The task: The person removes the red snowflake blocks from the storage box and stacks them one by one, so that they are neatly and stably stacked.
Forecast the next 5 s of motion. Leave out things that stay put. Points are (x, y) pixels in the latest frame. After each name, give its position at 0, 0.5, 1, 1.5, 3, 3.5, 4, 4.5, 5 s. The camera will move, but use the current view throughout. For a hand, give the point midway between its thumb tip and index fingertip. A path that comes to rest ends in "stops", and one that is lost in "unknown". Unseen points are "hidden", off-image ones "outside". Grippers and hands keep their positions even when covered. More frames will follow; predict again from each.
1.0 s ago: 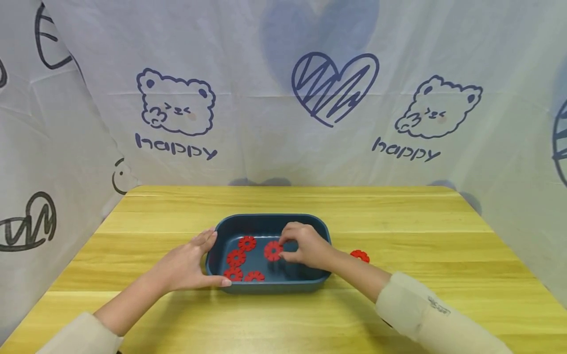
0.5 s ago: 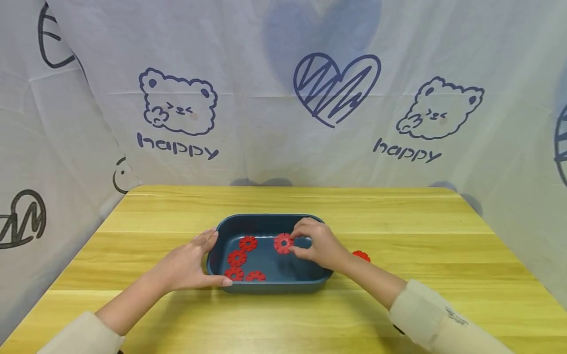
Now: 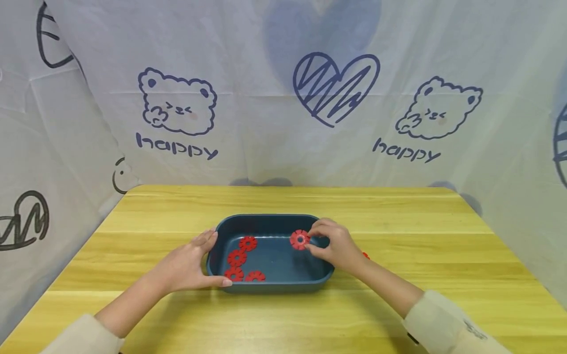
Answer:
red snowflake block: (300, 240) (320, 236) (335, 239) (348, 243) (360, 258) stops
right hand: (304, 239) (323, 238) (338, 241) (349, 246) (361, 257) (361, 258) (362, 245) (341, 230) (324, 223)

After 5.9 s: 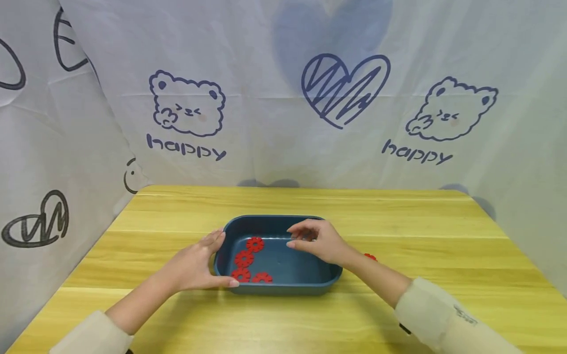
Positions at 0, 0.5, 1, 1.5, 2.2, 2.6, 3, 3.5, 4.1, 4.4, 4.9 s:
red snowflake block: (262, 278) (262, 278) (262, 278) (262, 278) (262, 277) (265, 270) (267, 257) (269, 246) (283, 235) (294, 233) (314, 232)
right hand: (287, 236) (273, 254) (268, 271) (268, 272) (265, 271) (268, 264) (270, 252) (272, 243) (286, 234) (296, 232) (316, 232)

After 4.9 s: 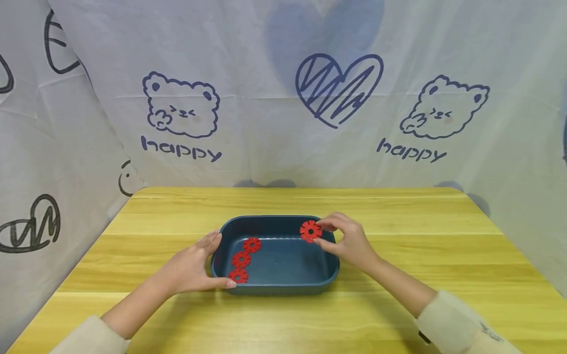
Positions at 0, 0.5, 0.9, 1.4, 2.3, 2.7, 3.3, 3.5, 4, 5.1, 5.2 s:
red snowflake block: (310, 231) (323, 234) (334, 236) (344, 236) (362, 249) (365, 256) stops
right hand: (312, 231) (323, 234) (334, 236) (345, 237) (361, 248) (365, 253) (366, 256) (365, 256) (364, 256) (365, 243) (364, 238)

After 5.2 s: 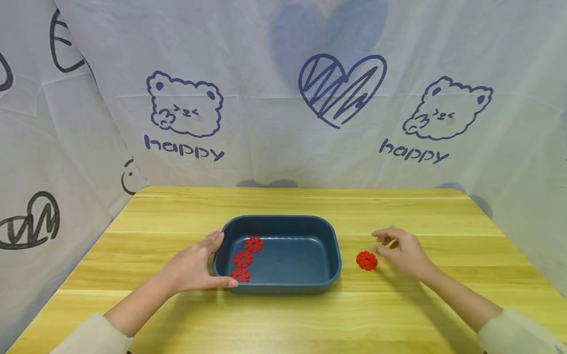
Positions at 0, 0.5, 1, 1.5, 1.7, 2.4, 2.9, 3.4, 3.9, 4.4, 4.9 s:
right hand: (365, 239) (351, 225) (333, 219) (309, 217) (299, 220) (264, 236) (251, 254) (246, 268) (248, 269) stops

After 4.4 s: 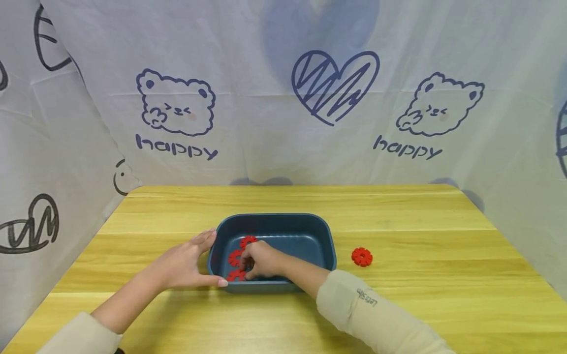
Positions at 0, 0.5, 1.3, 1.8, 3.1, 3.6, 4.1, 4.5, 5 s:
red snowflake block: (237, 276) (241, 275) (250, 267) (253, 252) (283, 235) (296, 238) (310, 239) (323, 238) (339, 239)
right hand: (243, 271) (247, 269) (255, 258) (257, 245) (288, 233) (300, 237) (314, 239) (326, 238) (341, 239)

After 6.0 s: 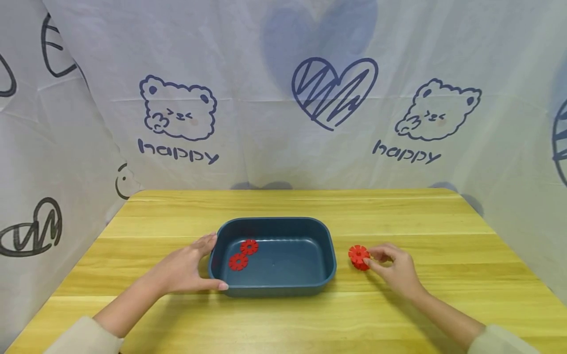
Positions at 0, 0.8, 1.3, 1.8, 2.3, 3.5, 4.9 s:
right hand: (359, 254) (364, 258) (364, 258) (363, 258) (363, 258) (349, 224) (278, 225)

